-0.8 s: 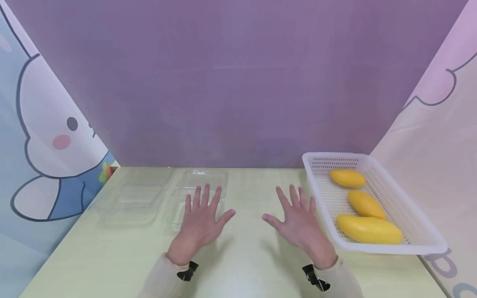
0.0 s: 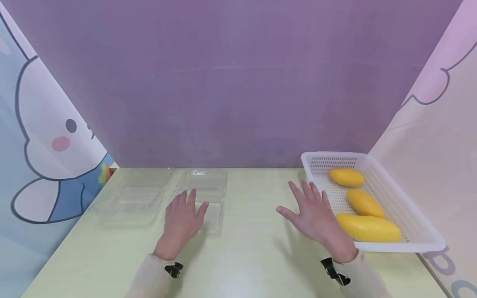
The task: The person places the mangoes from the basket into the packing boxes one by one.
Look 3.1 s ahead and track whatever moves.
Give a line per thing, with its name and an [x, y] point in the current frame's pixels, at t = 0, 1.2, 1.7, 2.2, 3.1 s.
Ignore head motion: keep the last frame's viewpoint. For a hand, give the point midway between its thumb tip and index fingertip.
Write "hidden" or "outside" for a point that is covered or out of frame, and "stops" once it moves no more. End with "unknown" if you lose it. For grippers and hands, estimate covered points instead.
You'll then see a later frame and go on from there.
small clear plastic clamshell box: [201, 199] [201, 199] [202, 200] [208, 202] [215, 204]
left hand: [198, 197] [171, 198] [171, 200] [178, 204] [187, 206]
right hand: [283, 194] [308, 184] [316, 180] [324, 177] [335, 174]

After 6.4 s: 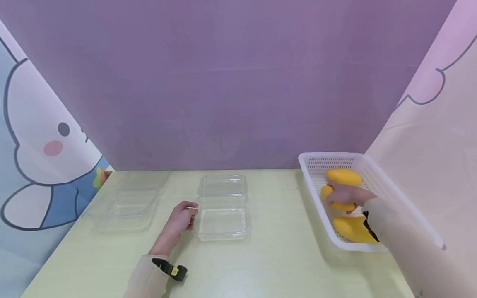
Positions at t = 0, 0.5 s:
small yellow mango: [338, 199] [339, 189]
right hand: [327, 193] [327, 183]

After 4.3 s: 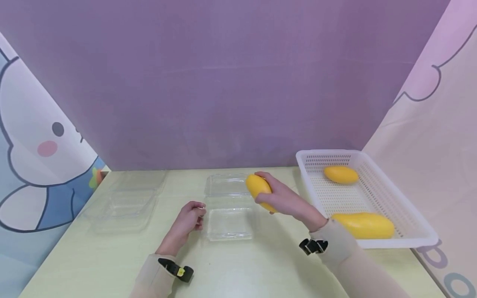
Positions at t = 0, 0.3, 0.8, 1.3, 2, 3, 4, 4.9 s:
small yellow mango: [262, 193] [256, 197] [249, 204] [239, 208] [231, 213] [224, 217] [221, 217] [225, 219]
right hand: [253, 186] [248, 190] [240, 198] [232, 202] [225, 209] [216, 215] [215, 214] [216, 207]

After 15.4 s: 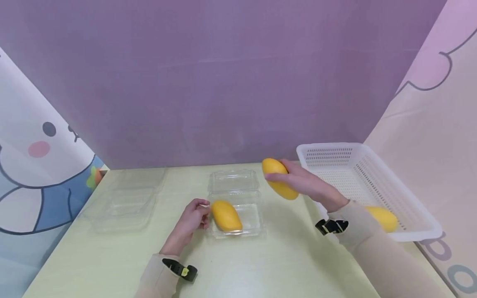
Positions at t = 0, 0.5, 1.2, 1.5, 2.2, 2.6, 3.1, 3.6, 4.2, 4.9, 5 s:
small yellow mango: hidden [266, 188] [253, 199] [249, 202] [244, 209] [246, 210] stops

